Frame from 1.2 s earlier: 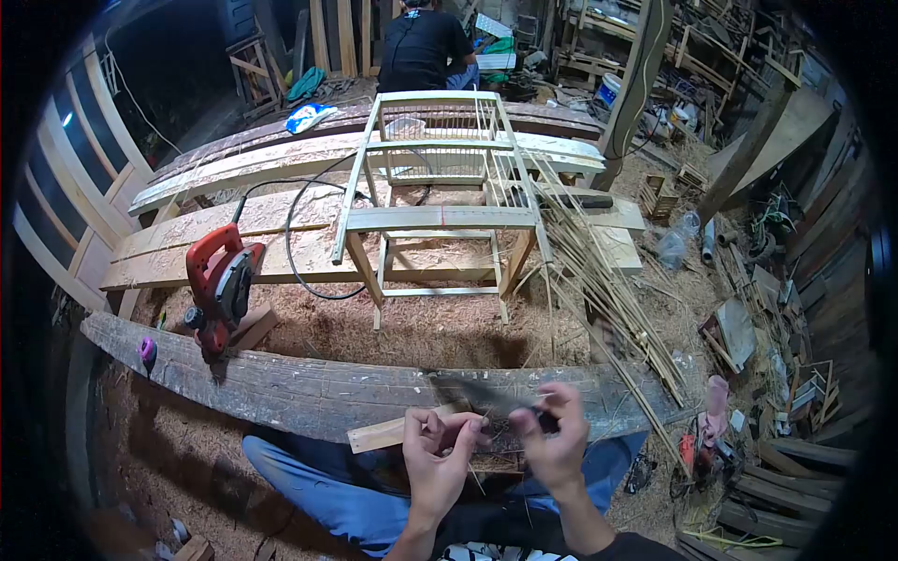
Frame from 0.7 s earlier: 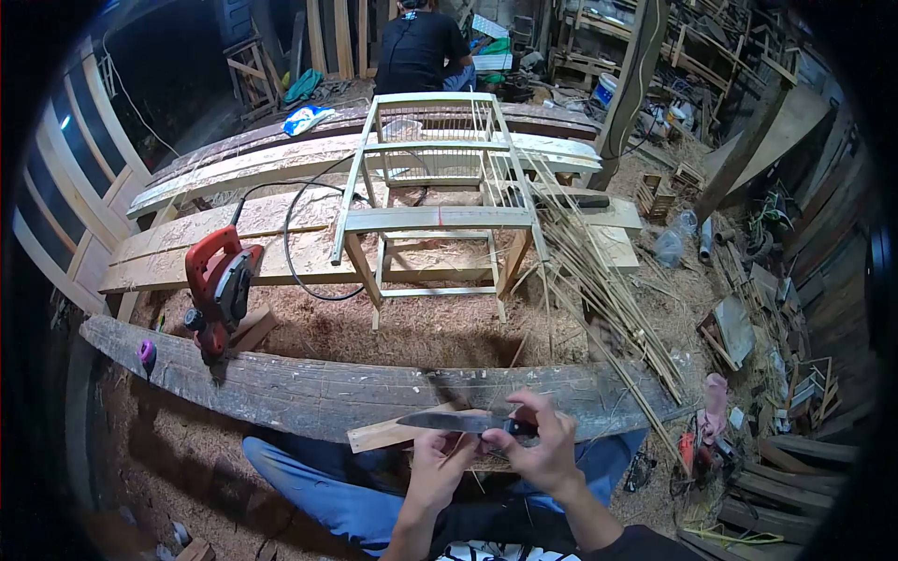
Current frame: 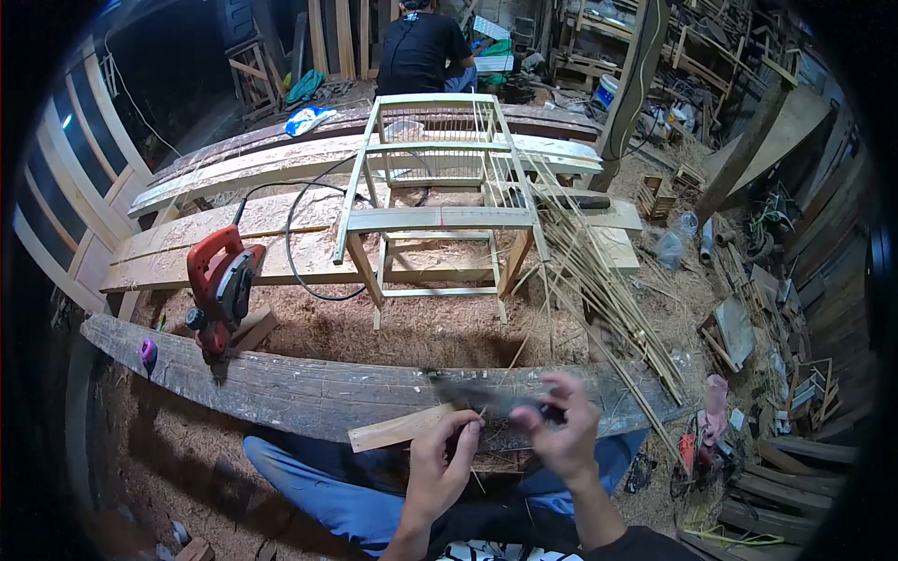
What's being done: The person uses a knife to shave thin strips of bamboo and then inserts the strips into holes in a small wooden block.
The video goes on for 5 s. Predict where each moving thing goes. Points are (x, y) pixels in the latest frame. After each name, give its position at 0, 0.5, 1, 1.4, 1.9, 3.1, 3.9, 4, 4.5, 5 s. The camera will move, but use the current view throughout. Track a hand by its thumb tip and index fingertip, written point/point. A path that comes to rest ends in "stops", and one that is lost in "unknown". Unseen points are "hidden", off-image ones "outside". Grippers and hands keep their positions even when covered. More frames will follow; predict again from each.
black-handled knife: (501, 401) (479, 427) (517, 386) (489, 409) (549, 371) (562, 394) stops
thin bamboo strip: (490, 400) (497, 396) (496, 395) (493, 388) (514, 413) (543, 355) (489, 371) (487, 378) (478, 394) (490, 396)
small flat wooden block with holes: (401, 429) (401, 429) (401, 429) (401, 429) (401, 429) (401, 429) (398, 414) (390, 411) (417, 400) (431, 395)
left hand: (473, 425)/(477, 418) (476, 429)/(487, 427) (478, 430)/(482, 424) (473, 431)/(477, 428) (487, 437)/(491, 432) (455, 437)/(453, 420) (415, 396)/(403, 373) (404, 381)/(400, 361) (398, 365)/(424, 342) (414, 364)/(432, 355)
right hand: (505, 413)/(544, 372) (506, 418)/(541, 375) (525, 392)/(561, 359) (503, 409)/(527, 385) (566, 389)/(581, 380) (550, 351)/(538, 335) (511, 390)/(504, 373) (507, 394)/(501, 375) (495, 407)/(493, 393) (511, 408)/(510, 395)

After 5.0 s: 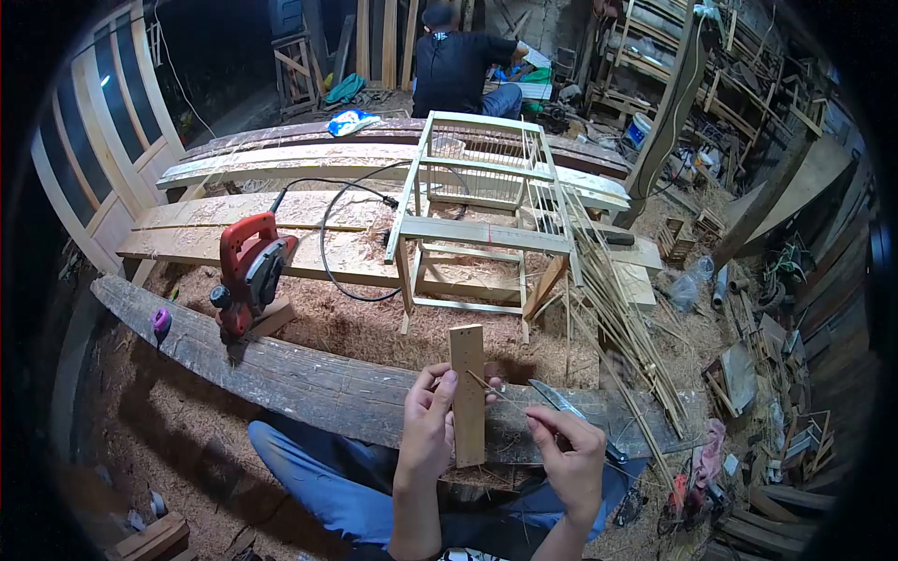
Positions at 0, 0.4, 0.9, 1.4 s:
thin bamboo strip: (515, 405) (521, 406) (526, 413) (537, 418)
small flat wooden block with holes: (469, 396) (469, 392) (488, 388) (508, 387)
left hand: (449, 367)/(465, 361) (458, 372)/(460, 365) (494, 401)/(490, 389) (515, 400)/(503, 383)
right hand: (533, 419)/(533, 406) (538, 421)/(538, 410) (543, 421)/(547, 411) (551, 416)/(557, 409)

